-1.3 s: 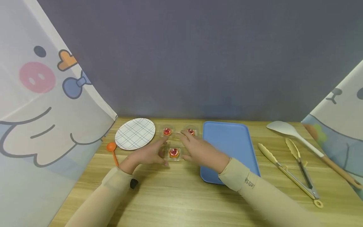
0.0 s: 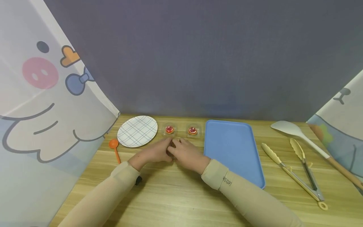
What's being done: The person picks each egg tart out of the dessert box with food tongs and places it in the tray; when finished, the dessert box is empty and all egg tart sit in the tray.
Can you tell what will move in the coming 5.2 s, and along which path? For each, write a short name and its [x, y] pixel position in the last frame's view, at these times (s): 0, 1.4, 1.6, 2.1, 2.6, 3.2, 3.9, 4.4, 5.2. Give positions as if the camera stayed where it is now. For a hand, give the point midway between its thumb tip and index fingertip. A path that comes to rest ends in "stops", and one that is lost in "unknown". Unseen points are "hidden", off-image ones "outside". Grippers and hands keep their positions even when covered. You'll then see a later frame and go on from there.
clear plastic dessert box lid: hidden hidden hidden [175, 152] [176, 150] [178, 148] [181, 143] [184, 140] [180, 160]
right hand: [170, 158] [172, 157] [172, 156] [173, 157] [171, 155] [173, 153] [176, 147] [182, 143] [179, 154]

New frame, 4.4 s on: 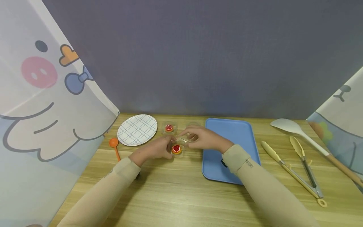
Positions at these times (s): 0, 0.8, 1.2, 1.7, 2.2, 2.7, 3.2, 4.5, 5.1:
clear plastic dessert box lid: [184, 138] [180, 158] [171, 180] [174, 177] [175, 178] [176, 178] [178, 181] stops
left hand: [173, 152] [173, 151] [173, 151] [174, 151] [174, 152] [174, 152] [173, 153] [174, 151] [163, 142]
right hand: [182, 141] [179, 152] [170, 170] [173, 169] [172, 171] [177, 169] [178, 173] [180, 159] [181, 136]

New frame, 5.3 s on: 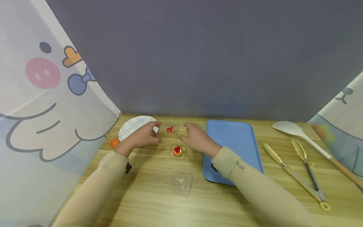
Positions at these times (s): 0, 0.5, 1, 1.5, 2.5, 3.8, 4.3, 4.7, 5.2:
left hand: [161, 134] [163, 129] [165, 130] stops
right hand: [179, 131] [171, 125] [164, 129] [162, 132] [161, 134] [163, 135] [162, 134] [162, 132] [164, 129]

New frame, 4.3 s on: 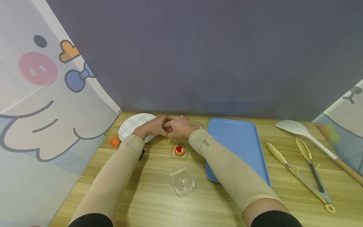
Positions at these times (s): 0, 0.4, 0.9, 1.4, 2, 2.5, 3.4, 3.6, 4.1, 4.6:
clear plastic dessert box lid: [170, 128] [170, 126] [171, 125] [174, 121] [175, 120] [157, 147] [151, 185] [148, 187] stops
right hand: [164, 132] [163, 130] [165, 128] [170, 123] [176, 116] [155, 144] [147, 180] [148, 180] [150, 180] [158, 170]

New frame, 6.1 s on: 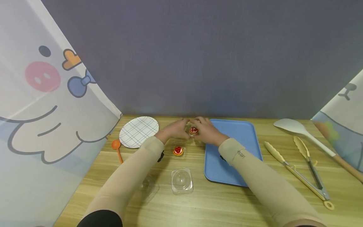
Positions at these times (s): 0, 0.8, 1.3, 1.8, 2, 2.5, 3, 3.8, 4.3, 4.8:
clear plastic dessert box lid: [194, 130] [194, 130] [194, 130] [194, 131] [194, 130] [194, 130] [193, 128] [201, 122] [197, 127] [182, 149]
right hand: [191, 130] [190, 135] [190, 135] [190, 135] [189, 135] [190, 135] [189, 132] [200, 121] [198, 124] [183, 147]

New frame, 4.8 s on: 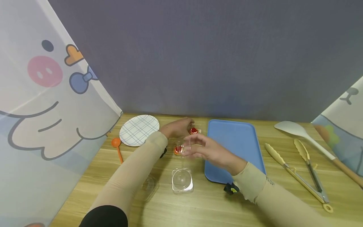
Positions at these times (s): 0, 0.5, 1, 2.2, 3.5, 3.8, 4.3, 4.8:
clear plastic dessert box lid: [183, 149] [171, 212] [166, 218] [151, 224] [160, 211] stops
left hand: [193, 131] [193, 131] [192, 130] [191, 129] [184, 124] [176, 125] [166, 128] [166, 128]
right hand: [185, 147] [171, 202] [168, 218] [155, 221] [180, 193] [192, 183] [237, 152] [295, 146]

